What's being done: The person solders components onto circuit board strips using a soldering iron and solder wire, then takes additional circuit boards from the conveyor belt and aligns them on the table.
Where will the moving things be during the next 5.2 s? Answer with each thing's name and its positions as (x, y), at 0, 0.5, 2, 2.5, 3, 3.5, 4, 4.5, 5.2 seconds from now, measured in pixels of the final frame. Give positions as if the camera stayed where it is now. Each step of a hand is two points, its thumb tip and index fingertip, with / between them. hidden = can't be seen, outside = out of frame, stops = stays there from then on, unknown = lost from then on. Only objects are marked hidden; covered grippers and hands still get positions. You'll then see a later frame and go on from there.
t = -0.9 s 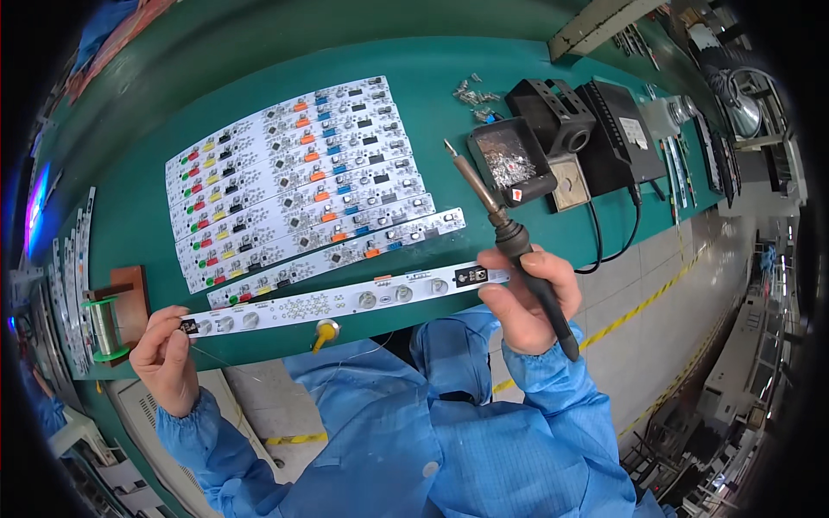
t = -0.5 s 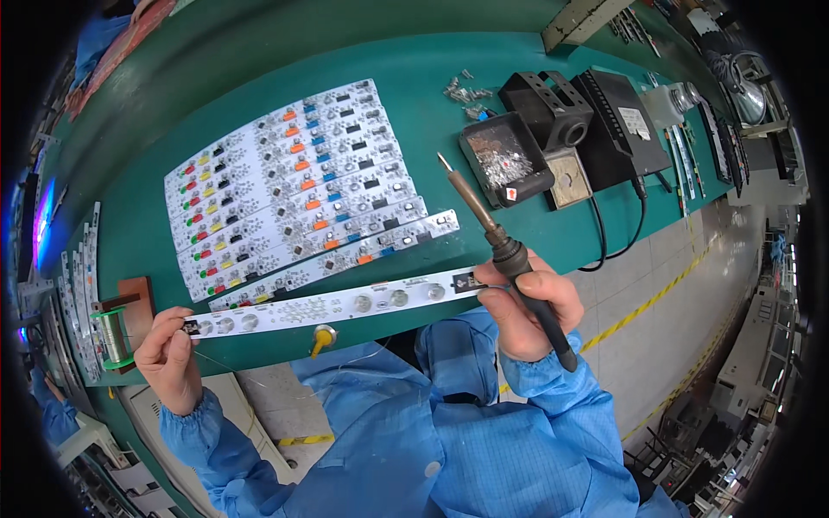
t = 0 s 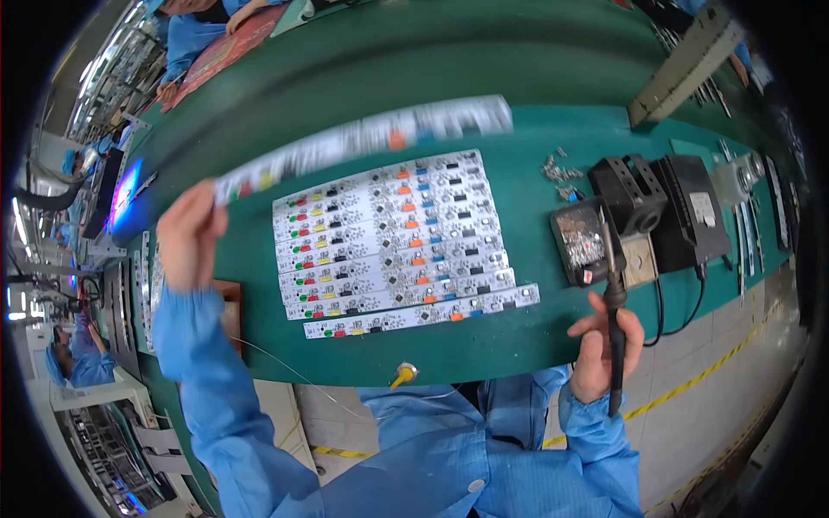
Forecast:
white circuit board strip: (360, 139) (334, 38) hidden (292, 58) stops
soldering iron: (614, 300) (610, 317) (581, 328) (588, 325) (585, 325) (509, 364) (564, 345) (534, 343) (529, 328)
left hand: (207, 191)/(219, 183) (334, 81)/(334, 80) (440, 416)/(436, 393) (449, 398)/(438, 393) (447, 400)/(439, 384) (470, 428)/(470, 421) (478, 410)/(485, 400) (505, 398)/(507, 394) (495, 384)/(501, 375)
right hand: (589, 342)/(620, 304) (596, 318)/(607, 291) (563, 326)/(584, 296) (575, 318)/(591, 291) (561, 316)/(584, 290) (501, 412)/(523, 372) (531, 379)/(572, 356) (507, 379)/(533, 356) (506, 365)/(531, 337)

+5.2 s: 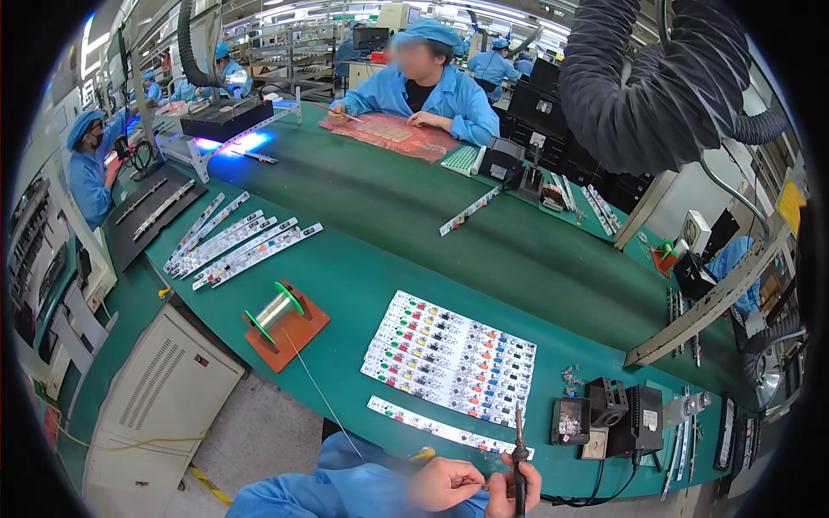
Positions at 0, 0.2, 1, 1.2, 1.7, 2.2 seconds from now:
soldering iron: (519, 456) (516, 455) (522, 462) (520, 467) (573, 466) (568, 462)
solder wire: (326, 404) (324, 402) (330, 406) (332, 411) (374, 418) (375, 419)
right hand: (491, 476)/(519, 461) (489, 476)/(514, 462) (495, 480)/(522, 467) (490, 486)/(522, 472) (539, 486)/(574, 474) (576, 489)/(576, 463)

